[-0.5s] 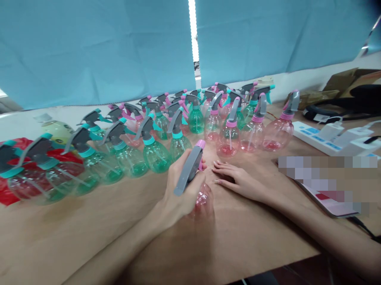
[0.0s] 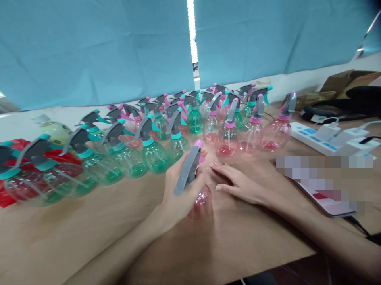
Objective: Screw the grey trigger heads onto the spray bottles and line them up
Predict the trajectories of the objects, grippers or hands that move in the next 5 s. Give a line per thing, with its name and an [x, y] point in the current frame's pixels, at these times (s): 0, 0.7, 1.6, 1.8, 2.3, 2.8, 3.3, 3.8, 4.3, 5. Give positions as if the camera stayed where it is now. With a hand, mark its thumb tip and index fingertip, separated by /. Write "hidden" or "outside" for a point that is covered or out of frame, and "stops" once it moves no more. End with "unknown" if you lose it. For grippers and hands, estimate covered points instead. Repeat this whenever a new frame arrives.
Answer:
pink spray bottle with grey trigger: [196, 186] [211, 174] [206, 143] [204, 142] stops
pink spray bottle with grey trigger: [228, 135] [228, 135] [228, 135] [228, 135] [228, 135] [230, 134] [246, 167] [216, 193] [185, 197] [183, 195]
left hand: [200, 170]/[205, 161] [213, 150]/[214, 144] [202, 192]/[203, 179] [203, 190]/[204, 179] [215, 176]/[217, 167] [217, 171]/[217, 164] [251, 156]/[237, 133] [217, 166]/[218, 155] [193, 176]/[196, 172] [194, 176]/[197, 175]
right hand: [214, 188]/[209, 167] [202, 203]/[203, 156] [201, 148]/[207, 134] [200, 148]/[205, 131] [230, 136]/[239, 122] [221, 138]/[231, 131] [232, 176]/[237, 162] [202, 220]/[203, 179] [227, 171]/[225, 165] [218, 172]/[218, 154]

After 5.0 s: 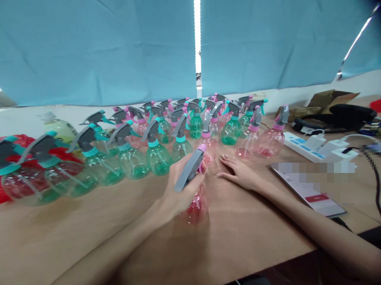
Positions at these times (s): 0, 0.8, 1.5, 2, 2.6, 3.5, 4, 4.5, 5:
pink spray bottle with grey trigger: [193, 191] [198, 183] stops

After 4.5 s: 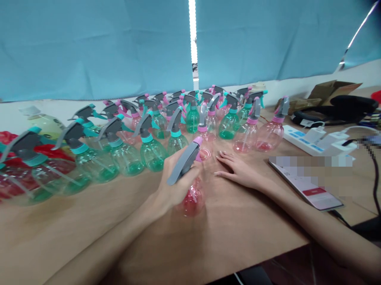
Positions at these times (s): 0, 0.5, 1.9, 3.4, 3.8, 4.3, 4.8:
left hand: [196, 169]/[195, 171] [198, 166]/[197, 169] [196, 166]/[196, 167] [200, 166]/[200, 157] [195, 167]/[199, 160] [198, 165]/[198, 164] [201, 164]/[200, 153]

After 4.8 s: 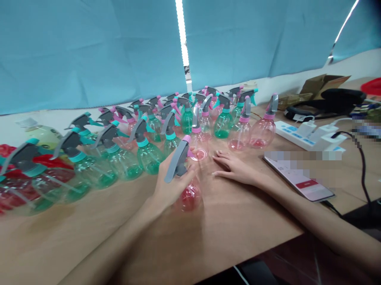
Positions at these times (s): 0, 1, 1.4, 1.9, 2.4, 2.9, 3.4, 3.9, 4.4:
pink spray bottle with grey trigger: [186, 180] [232, 151] [224, 138] [219, 133] stops
pink spray bottle with grey trigger: [242, 130] [242, 130] [242, 130] [242, 130] [242, 130] [245, 133] [242, 168] [192, 175] [186, 182]
left hand: [195, 165]/[194, 155] [247, 142]/[240, 125] [224, 177]/[221, 157] [231, 188]/[229, 169] [230, 187]/[228, 171] [230, 182]/[230, 171] [241, 173]/[231, 148] [202, 159]/[197, 145] [194, 168]/[194, 151]
right hand: [214, 175]/[211, 159] [230, 168]/[230, 147] [224, 147]/[227, 135] [218, 142]/[223, 129] [245, 127]/[250, 118] [239, 133]/[247, 127] [236, 174]/[239, 160] [179, 199]/[188, 169] [202, 183]/[201, 164]

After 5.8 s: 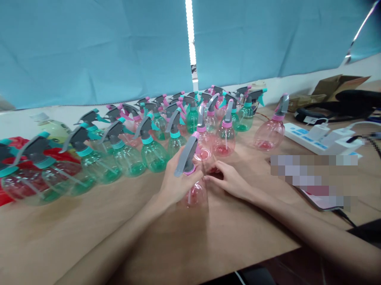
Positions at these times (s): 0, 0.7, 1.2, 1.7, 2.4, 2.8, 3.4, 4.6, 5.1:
left hand: [197, 168]/[199, 158] [200, 164]/[198, 156] [199, 165]/[198, 153] [198, 167]/[198, 154] [196, 168]/[194, 163] [197, 169]/[198, 159] [197, 169]/[200, 157] [198, 169]/[196, 165] [197, 171]/[200, 158]
right hand: [205, 178]/[209, 175] [206, 184]/[201, 174] stops

